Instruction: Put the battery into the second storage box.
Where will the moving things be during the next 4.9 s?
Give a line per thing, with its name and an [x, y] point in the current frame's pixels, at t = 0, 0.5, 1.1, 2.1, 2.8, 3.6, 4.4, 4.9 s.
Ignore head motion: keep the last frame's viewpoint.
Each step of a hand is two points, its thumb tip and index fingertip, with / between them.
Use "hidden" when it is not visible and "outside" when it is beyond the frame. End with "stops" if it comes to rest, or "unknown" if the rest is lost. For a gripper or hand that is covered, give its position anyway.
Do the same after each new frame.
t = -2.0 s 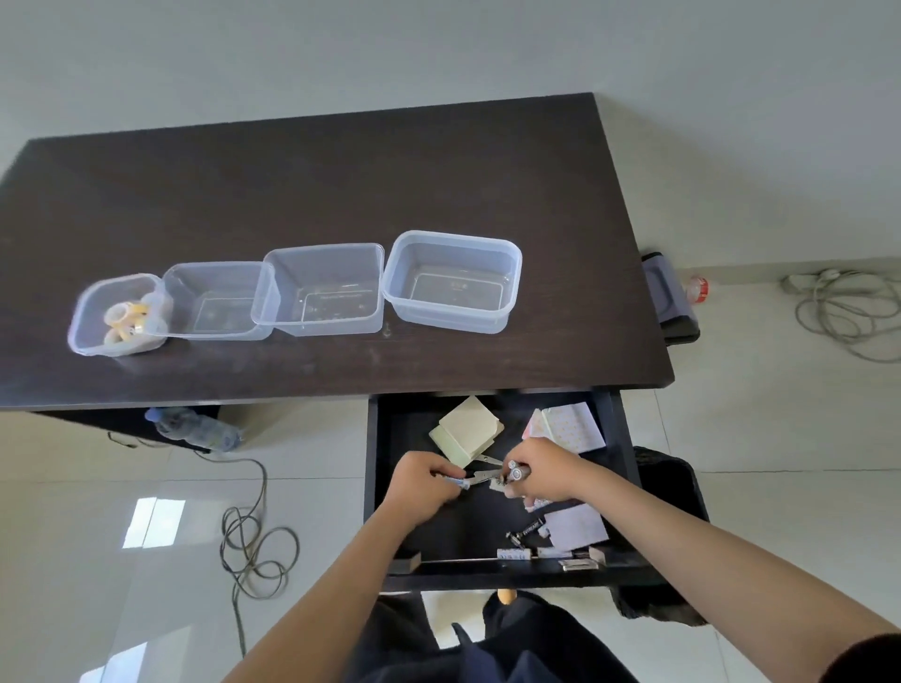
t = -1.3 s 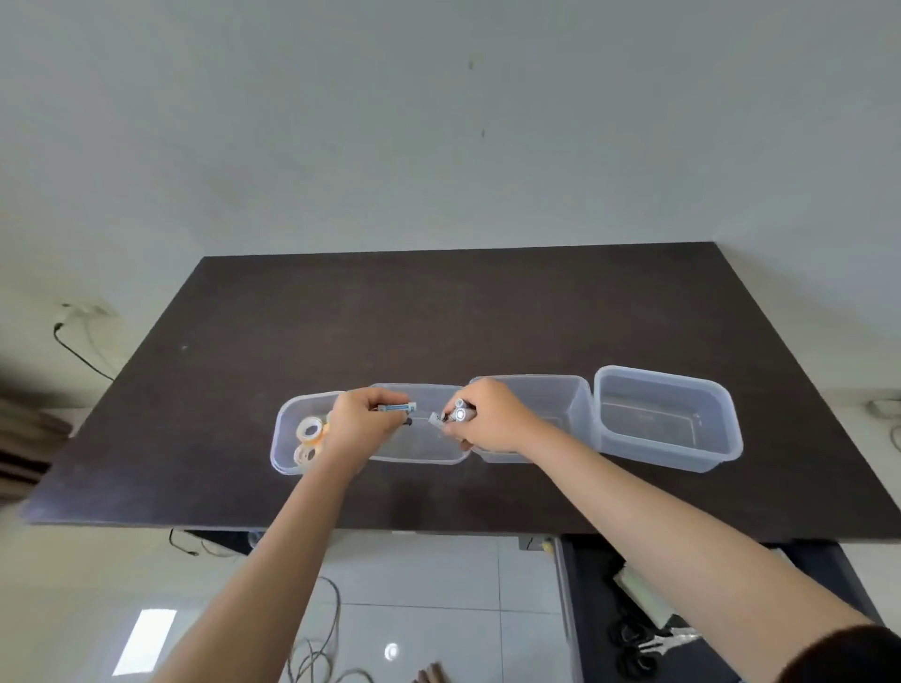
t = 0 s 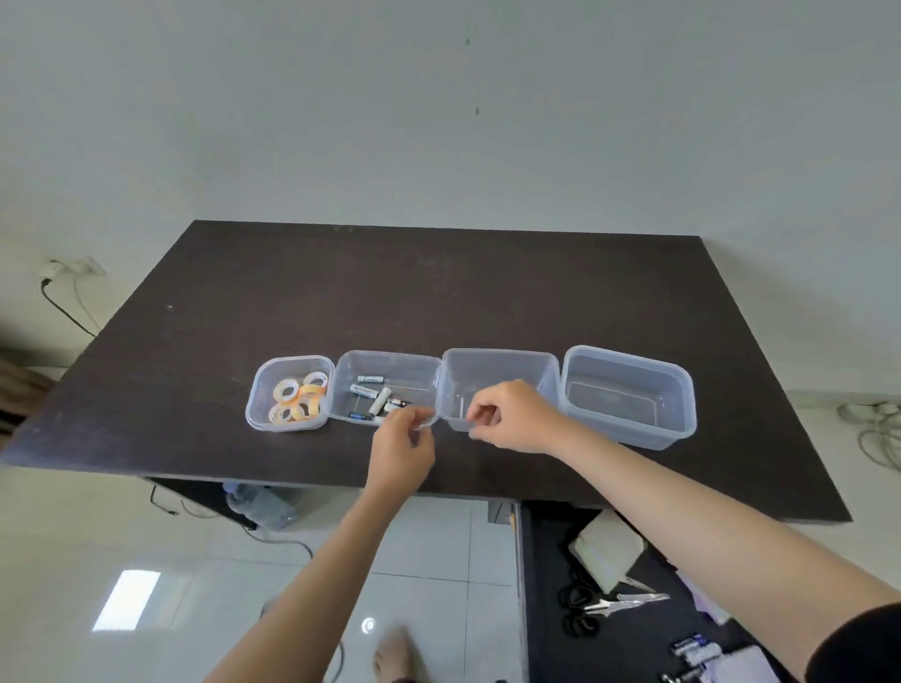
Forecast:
handful of batteries: [684, 675] [684, 675] [692, 661] [677, 667] outside [663, 669] [393, 398] [372, 394]
handful of batteries: [697, 651] [697, 651] [715, 669] [701, 672] outside [702, 641] [444, 390] [391, 390]
left hand: [422, 429]/[432, 413] [655, 633]/[650, 614] [697, 672]/[697, 632] outside/[670, 643] outside [675, 674]/[664, 668] [400, 400]/[394, 407] [357, 400]/[368, 396]
right hand: [473, 432]/[469, 426] [724, 664]/[706, 642] [762, 675]/[760, 676] outside/[691, 639] outside [709, 668]/[724, 664] [433, 407]/[444, 405] [398, 400]/[397, 394]

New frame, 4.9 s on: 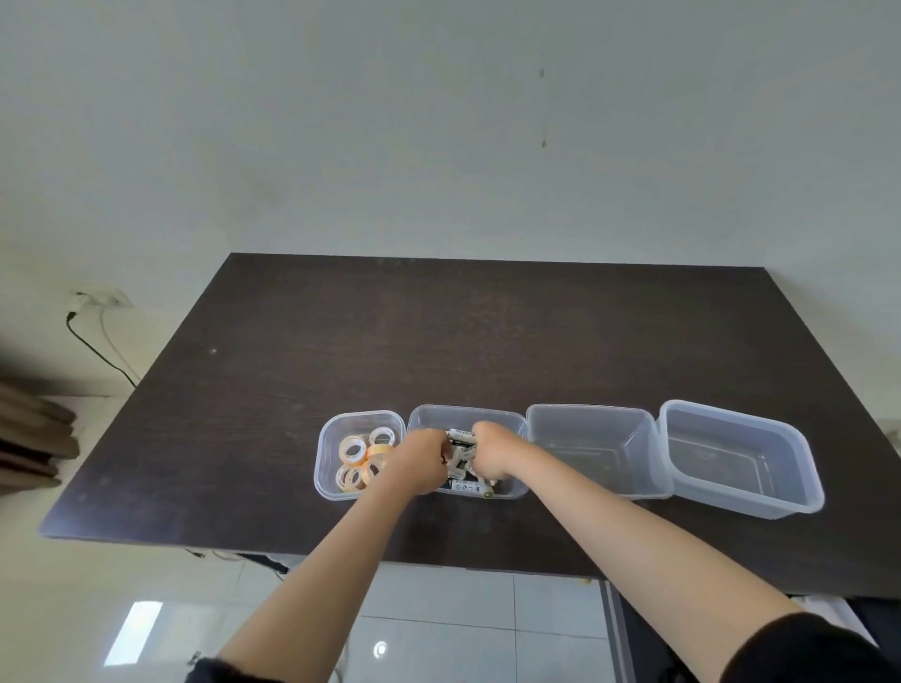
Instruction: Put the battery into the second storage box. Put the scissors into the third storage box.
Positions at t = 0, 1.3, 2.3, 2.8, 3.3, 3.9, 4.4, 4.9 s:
handful of batteries: [467, 449] [481, 470] stops
blue battery: hidden outside outside outside [584, 572] [454, 453] hidden hidden
dark battery: hidden hidden outside outside [616, 568] [486, 448] hidden hidden
lavender sticky notes: outside outside outside outside outside outside outside [818, 679]
left hand: [437, 464]/[445, 457] outside outside outside [574, 583]/[576, 565] [458, 460]/[455, 439] [623, 612]/[625, 598] [766, 682]/[696, 578]
right hand: [481, 463]/[476, 455] outside outside outside [623, 582]/[609, 569] [487, 452]/[484, 455] [655, 606]/[649, 597] outside/[824, 600]

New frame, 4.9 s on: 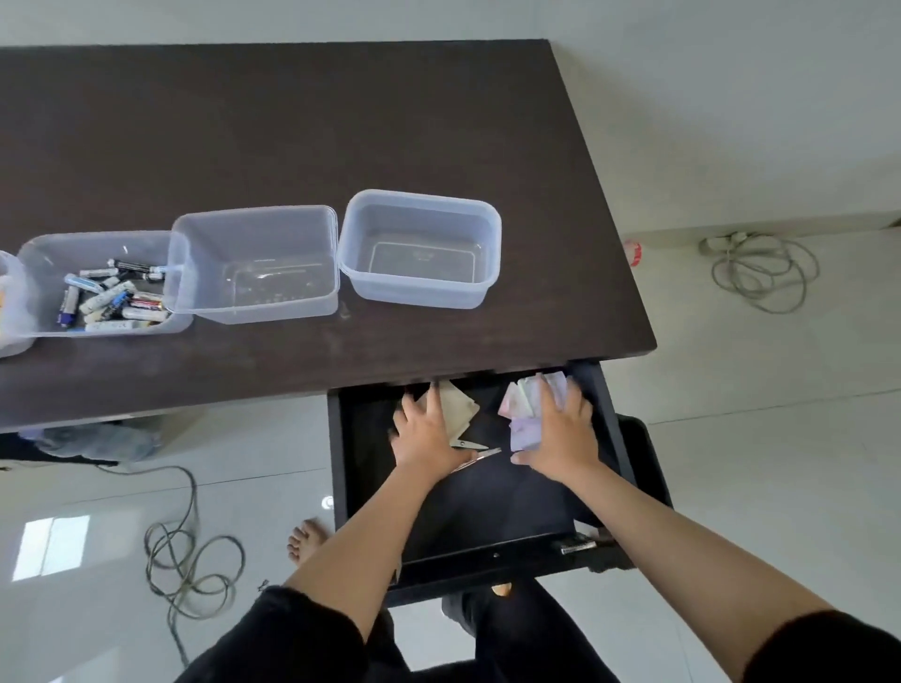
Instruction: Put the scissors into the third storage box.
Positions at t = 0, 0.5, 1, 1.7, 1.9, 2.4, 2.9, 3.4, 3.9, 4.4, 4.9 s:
black-handled scissors: [467, 460] [467, 460] [467, 460] [467, 460] [467, 460] [467, 460] [437, 481] [477, 470] [471, 453] [356, 302] [341, 237]
black-handled scissors: [462, 444] [462, 444] [462, 444] [462, 444] [462, 444] [462, 444] [419, 480] [407, 491] [424, 475] [279, 339] [260, 274]
pale yellow sticky note pad: [455, 407] [425, 424] [420, 410] [405, 407] stops
pale green sticky note pad: hidden hidden [408, 401] [379, 422] stops
green sticky pad with patterned backing: [546, 393] [540, 398] [484, 457] [533, 444] stops
pink sticky note pad: [514, 401] [524, 390] [465, 446] [481, 429] stops
lavender sticky note pad: [528, 432] [536, 412] [472, 490] [490, 482] [504, 499] stops
lavender sticky notes: [527, 442] [539, 444] [467, 501] [477, 492] [481, 507] stops
left hand: [477, 454]/[432, 382] [438, 456]/[412, 400] [427, 436]/[402, 387] [450, 518]/[443, 436] [441, 515]/[434, 432] [443, 512]/[432, 443] [424, 505]/[424, 448] [389, 506]/[407, 460] [416, 483]/[426, 450] [257, 356]/[254, 319] [232, 283]/[212, 279]
right hand: [510, 458]/[539, 378] [528, 428]/[537, 404] [458, 512]/[466, 473] [500, 480]/[493, 448] [466, 502]/[464, 462] [448, 502]/[461, 472] [485, 504]/[468, 491] [519, 462]/[521, 463] [515, 454]/[525, 459] [400, 323]/[409, 324] [368, 247]/[380, 250]

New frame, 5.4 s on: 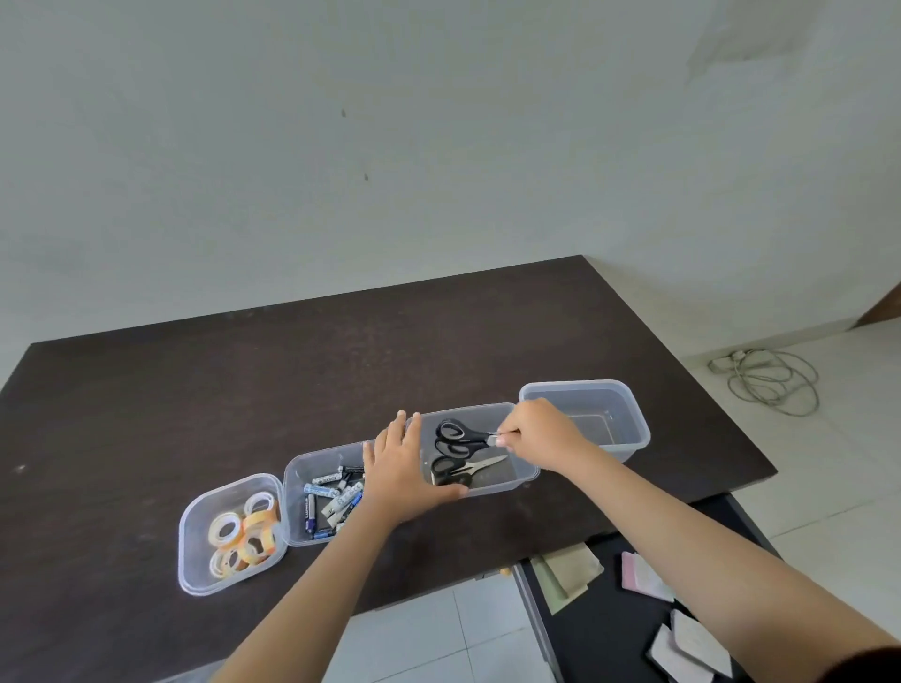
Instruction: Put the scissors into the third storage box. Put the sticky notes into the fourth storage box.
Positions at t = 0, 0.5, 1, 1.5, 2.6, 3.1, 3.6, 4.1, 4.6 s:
black-handled scissors: [472, 439] [456, 461] stops
pale yellow sticky note pad: [573, 568] [573, 568] [573, 568] [580, 561] [618, 606] [647, 607] [662, 599] [657, 621] [626, 647]
green sticky pad with patterned backing: [697, 582] [697, 582] [697, 582] [692, 579] [686, 573] [655, 581] [668, 577] [660, 602] [621, 630]
left hand: [468, 484]/[417, 411] [461, 486]/[408, 413] [577, 548]/[562, 525] [599, 589]/[556, 544] [631, 615]/[611, 608] [659, 622]/[640, 601] [679, 616]/[656, 592] [672, 643]/[625, 576] [610, 636]/[615, 626]
right hand: [499, 434]/[518, 453] [478, 445]/[471, 432] [576, 522]/[592, 529] [706, 600]/[694, 577] [700, 574]/[695, 569] [674, 598]/[658, 578] [676, 604]/[670, 594] [670, 612]/[664, 582] [626, 630]/[613, 603]

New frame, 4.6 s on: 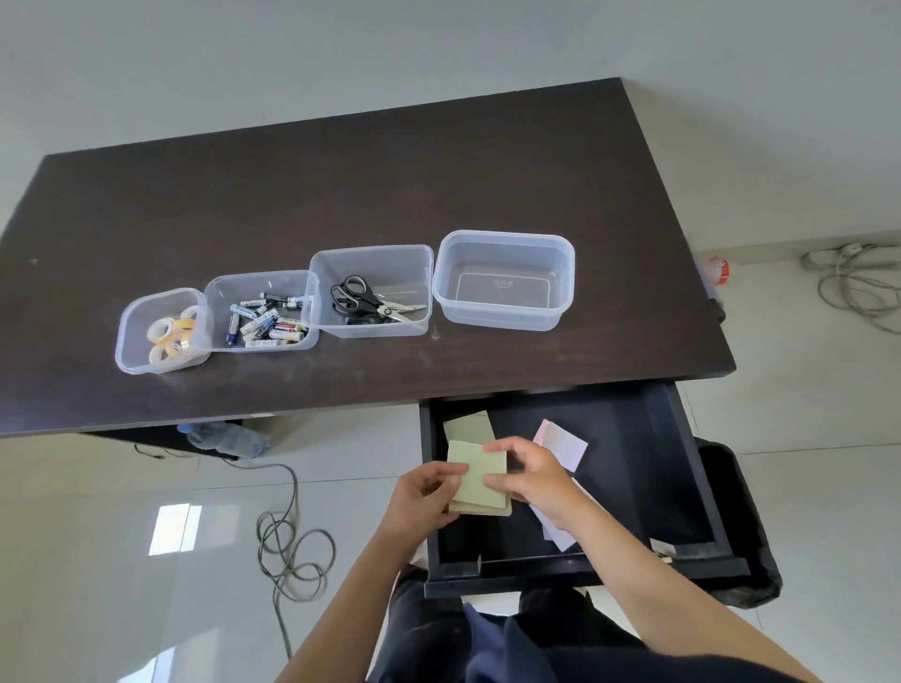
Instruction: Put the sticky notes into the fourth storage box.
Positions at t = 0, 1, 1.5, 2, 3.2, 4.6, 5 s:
pale yellow sticky note pad: [480, 489] [438, 506] [459, 504] [525, 498] [487, 496] [518, 490] [517, 475]
pale green sticky note pad: [469, 430] [489, 471] [512, 448] [521, 470] [481, 482] [504, 477] [503, 460]
green sticky pad with patterned backing: [477, 475] [434, 499] [458, 501] [530, 497] [491, 493] [517, 487] [516, 472]
pink sticky note pad: [560, 444] [560, 444] [560, 444] [560, 444] [560, 444] [532, 460] [528, 453]
left hand: [458, 476]/[469, 470] [424, 515]/[428, 483] [447, 512]/[445, 476] [514, 510]/[502, 457] [473, 494]/[465, 448] [505, 480]/[505, 437] [507, 472]/[503, 429]
right hand: [484, 476]/[483, 453] [493, 492]/[493, 447] [537, 450]/[541, 448] [555, 476]/[552, 467] [528, 466]/[530, 475] [559, 440]/[532, 426] [536, 449]/[541, 409]

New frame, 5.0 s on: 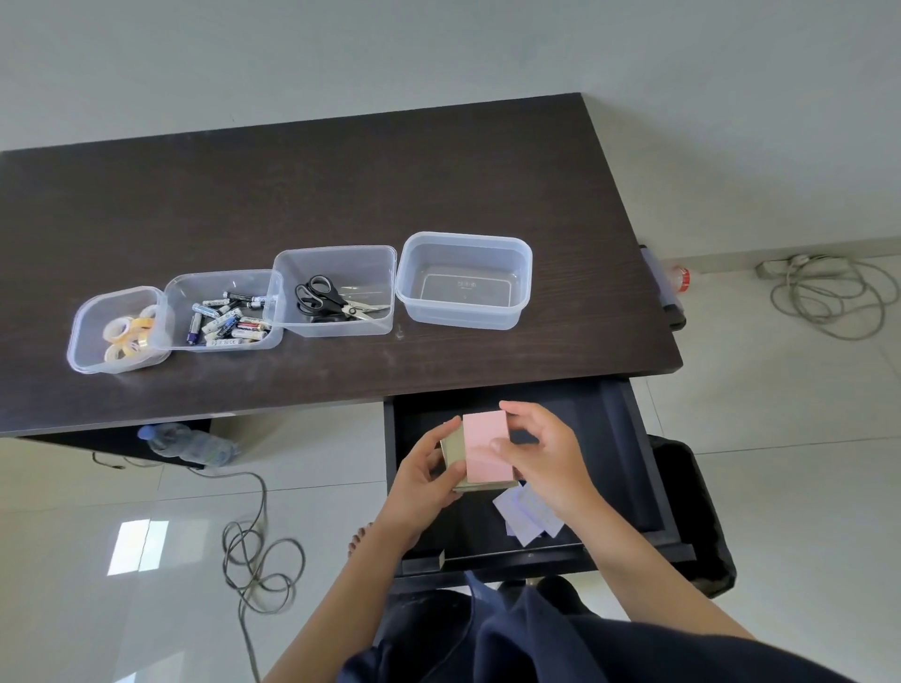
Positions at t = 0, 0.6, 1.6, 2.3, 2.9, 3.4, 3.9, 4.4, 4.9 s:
pale yellow sticky note pad: [474, 468] [463, 466] [471, 461] [485, 448] [484, 445] [486, 440] [485, 449] [460, 474] [455, 485]
pale green sticky note pad: [465, 455] [453, 454] [466, 451] [493, 438] [493, 435] [496, 430] [494, 440] [469, 463] [464, 473]
green sticky pad with patterned backing: [470, 462] [458, 460] [469, 455] [489, 442] [488, 440] [490, 435] [489, 444] [465, 469] [460, 479]
pink sticky note pad: [487, 446] [478, 450] [482, 438] [476, 431] [475, 433] [479, 426] [475, 434] [451, 457] [446, 467]
lavender sticky note pad: [542, 507] [542, 507] [542, 507] [542, 507] [542, 507] [542, 507] [542, 507] [543, 503] [525, 473]
left hand: [466, 466]/[463, 424] [462, 464]/[452, 422] [455, 453]/[433, 402] [458, 436]/[445, 403] [457, 440]/[444, 405] [468, 442]/[450, 391] [467, 458]/[467, 420] [442, 482]/[446, 442] [437, 493]/[440, 451]
right hand: [494, 442]/[500, 404] [490, 440]/[482, 436] [482, 466]/[491, 416] [477, 462]/[483, 408] [476, 463]/[481, 406] [477, 455]/[485, 401] [474, 463]/[483, 409] [537, 510]/[538, 477] [532, 459]/[535, 455]

